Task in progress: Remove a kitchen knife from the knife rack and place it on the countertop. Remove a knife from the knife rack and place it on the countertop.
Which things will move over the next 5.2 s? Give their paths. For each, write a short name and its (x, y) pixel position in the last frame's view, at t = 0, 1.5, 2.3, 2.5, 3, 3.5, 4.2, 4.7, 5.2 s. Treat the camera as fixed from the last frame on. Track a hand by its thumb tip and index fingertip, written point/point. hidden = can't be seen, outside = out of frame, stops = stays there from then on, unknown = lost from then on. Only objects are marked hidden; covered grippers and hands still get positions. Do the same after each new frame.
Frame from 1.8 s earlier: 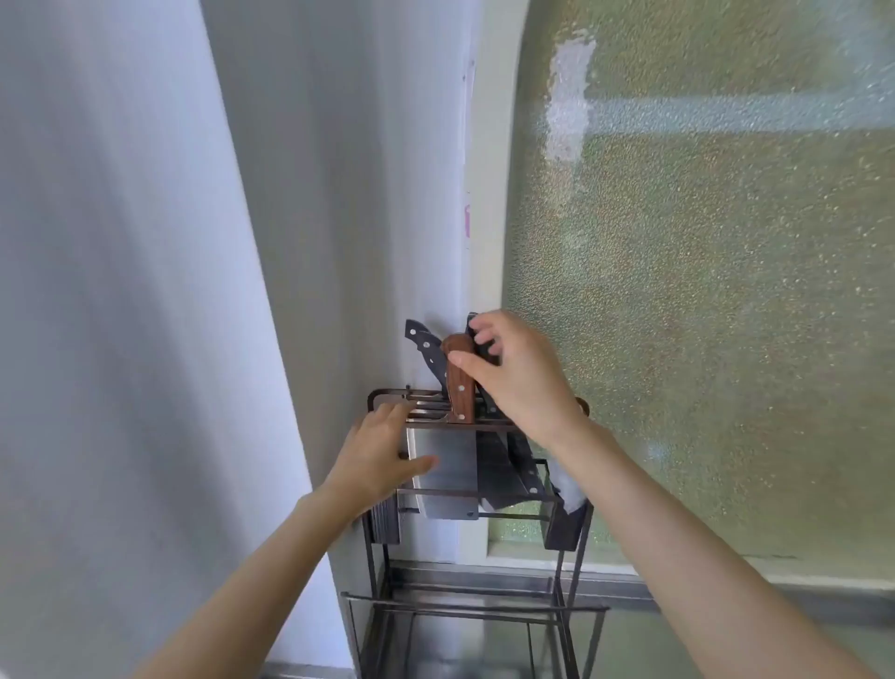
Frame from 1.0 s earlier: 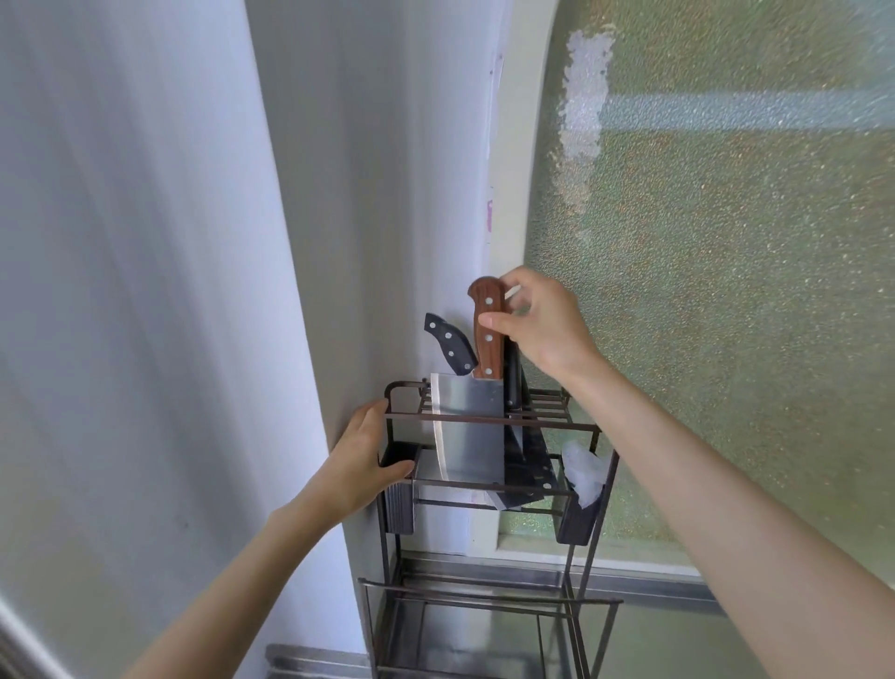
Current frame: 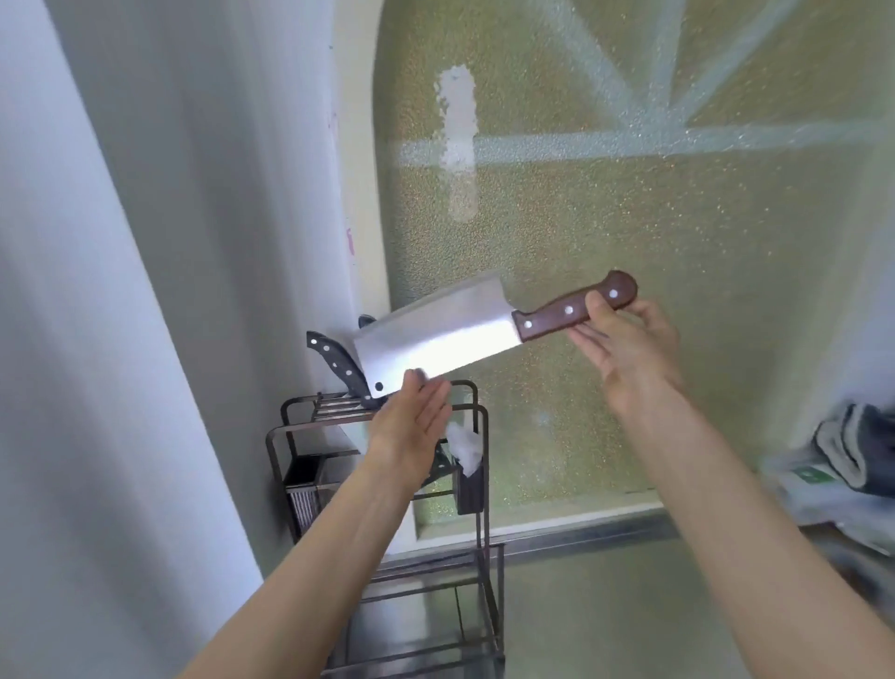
cleaver with brown wooden handle: (475, 325) outside outside outside outside stops
black-handled cleaver with hole in blade: (357, 385) (357, 385) (357, 385) (357, 385) (357, 385) (357, 385) (357, 385) (357, 385) (374, 418)
left hand: (418, 373)/(435, 376) outside outside outside outside/(727, 645) (597, 558)/(563, 514) (343, 450)/(318, 399) (332, 452)/(324, 405) (343, 354)/(327, 350)
right hand: (584, 298)/(602, 299) outside outside outside outside/(874, 677) (633, 551)/(627, 509) (382, 371)/(387, 337) (370, 345)/(373, 329) (371, 354)/(372, 330)

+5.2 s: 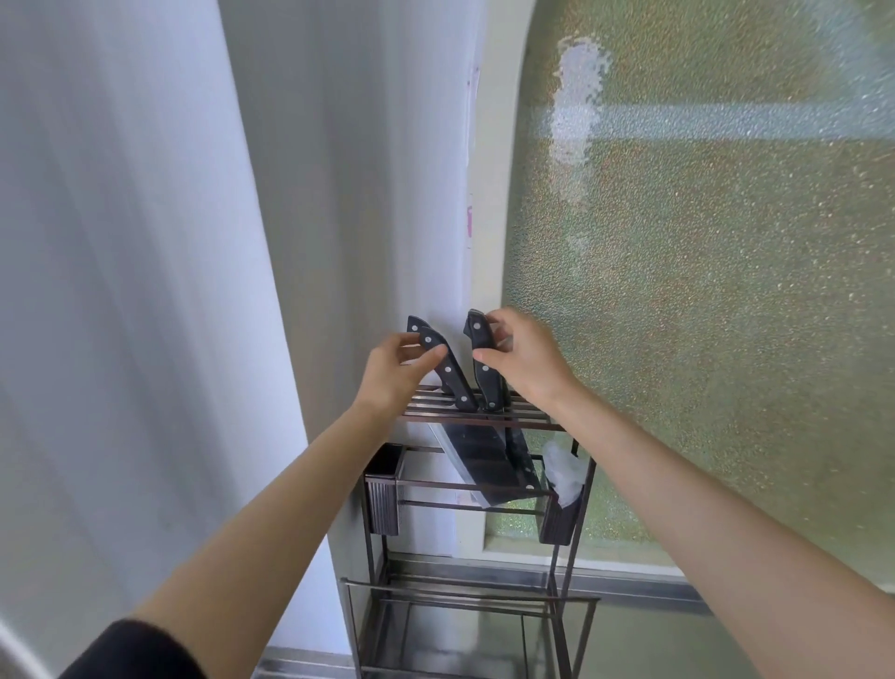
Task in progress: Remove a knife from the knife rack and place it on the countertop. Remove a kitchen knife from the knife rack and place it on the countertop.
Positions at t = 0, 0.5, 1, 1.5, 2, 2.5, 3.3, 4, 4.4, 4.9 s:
black-handled cleaver with hole in blade: (467, 424) (443, 405) (425, 332) (491, 344) (855, 663) outside outside outside outside outside
narrow kitchen knife with long black handle: (494, 406) (491, 415) (488, 416) (505, 424) stops
left hand: (444, 348)/(425, 339) (435, 313)/(429, 316) (409, 208)/(401, 211) (459, 152)/(461, 188) outside/(787, 647) outside outside outside outside outside
right hand: (474, 352)/(478, 324) (483, 359)/(483, 341) (468, 333)/(478, 304) (504, 354)/(517, 368) outside/(889, 625) outside outside outside outside outside

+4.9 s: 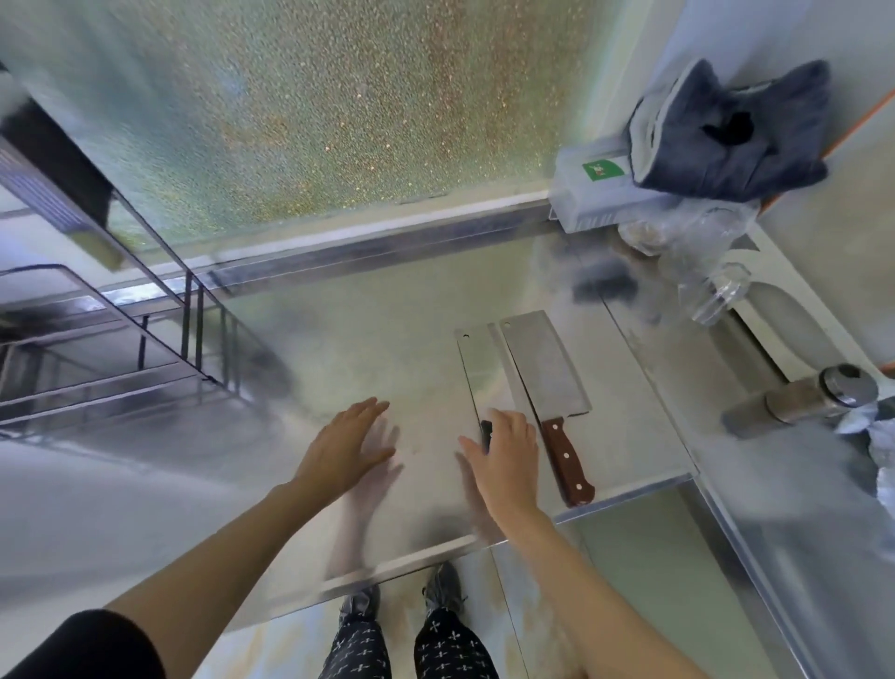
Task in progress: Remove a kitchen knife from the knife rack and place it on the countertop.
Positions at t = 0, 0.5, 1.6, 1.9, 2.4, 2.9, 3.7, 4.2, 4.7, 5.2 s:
narrow kitchen knife with long black handle: outside outside outside outside outside hidden (256, 331) (408, 453) (440, 424) (438, 419)
left hand: (394, 447)/(384, 397) outside outside outside outside outside (165, 249)/(161, 270) (371, 392)/(358, 379) (388, 462)/(390, 405) (386, 460)/(388, 404)
right hand: (463, 431)/(488, 407) (100, 315)/(114, 283) outside outside unknown

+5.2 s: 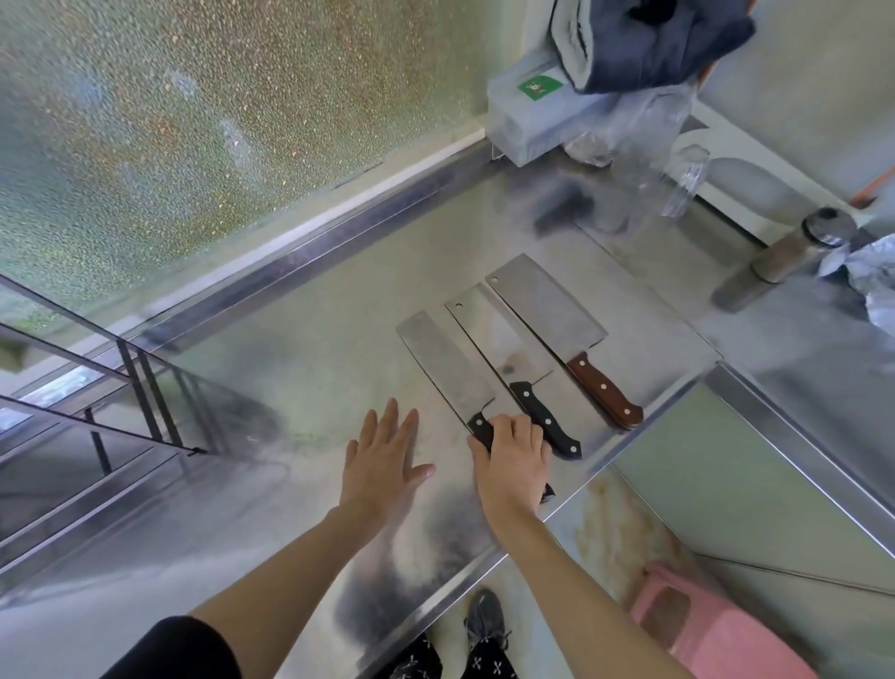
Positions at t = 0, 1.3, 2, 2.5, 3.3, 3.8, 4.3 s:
narrow kitchen knife with long black handle: (470, 399) hidden hidden hidden hidden (417, 486) (417, 486)
black-handled cleaver with hole in blade: outside outside outside hidden hidden outside (301, 463)

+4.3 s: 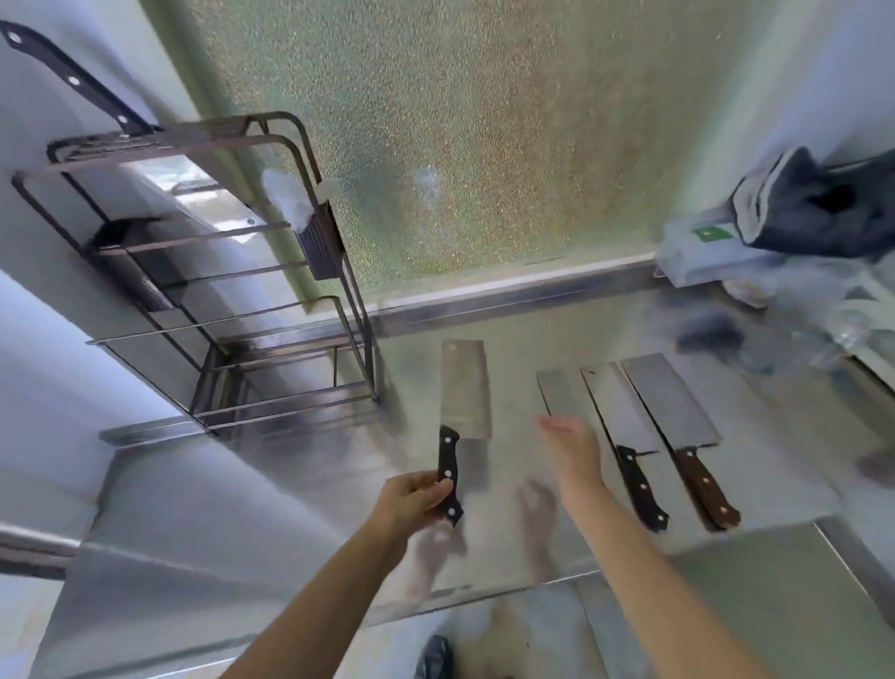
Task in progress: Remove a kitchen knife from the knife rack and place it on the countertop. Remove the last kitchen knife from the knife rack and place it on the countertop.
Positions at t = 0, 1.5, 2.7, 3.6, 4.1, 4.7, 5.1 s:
black-handled cleaver with hole in blade: (463, 416) (519, 452) (510, 443) stops
black-handled cleaver with hole in blade: (158, 154) (158, 154) (158, 154) (114, 108) outside (316, 274) (386, 408)
left hand: (448, 489)/(453, 487) (466, 527)/(454, 470) (69, 199)/(31, 157) (55, 161)/(45, 129) outside (208, 266)/(209, 304) (344, 467)/(351, 484)
right hand: (534, 418)/(537, 431) (511, 493)/(520, 483) (163, 158)/(174, 130) (70, 53)/(69, 40) outside (248, 229)/(233, 211) (424, 478)/(422, 490)

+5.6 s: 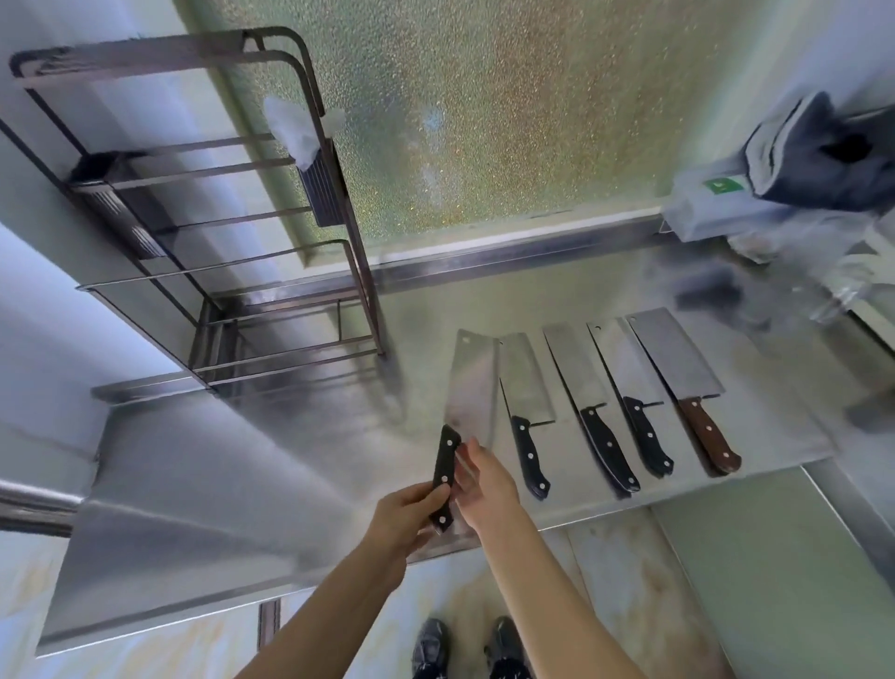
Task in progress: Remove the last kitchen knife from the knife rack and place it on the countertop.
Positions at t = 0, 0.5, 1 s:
left hand: (448, 489)/(453, 490) (466, 475)/(457, 483) (463, 467)/(448, 459)
right hand: (460, 440)/(453, 442) (462, 434)/(464, 436) (497, 467)/(489, 475)

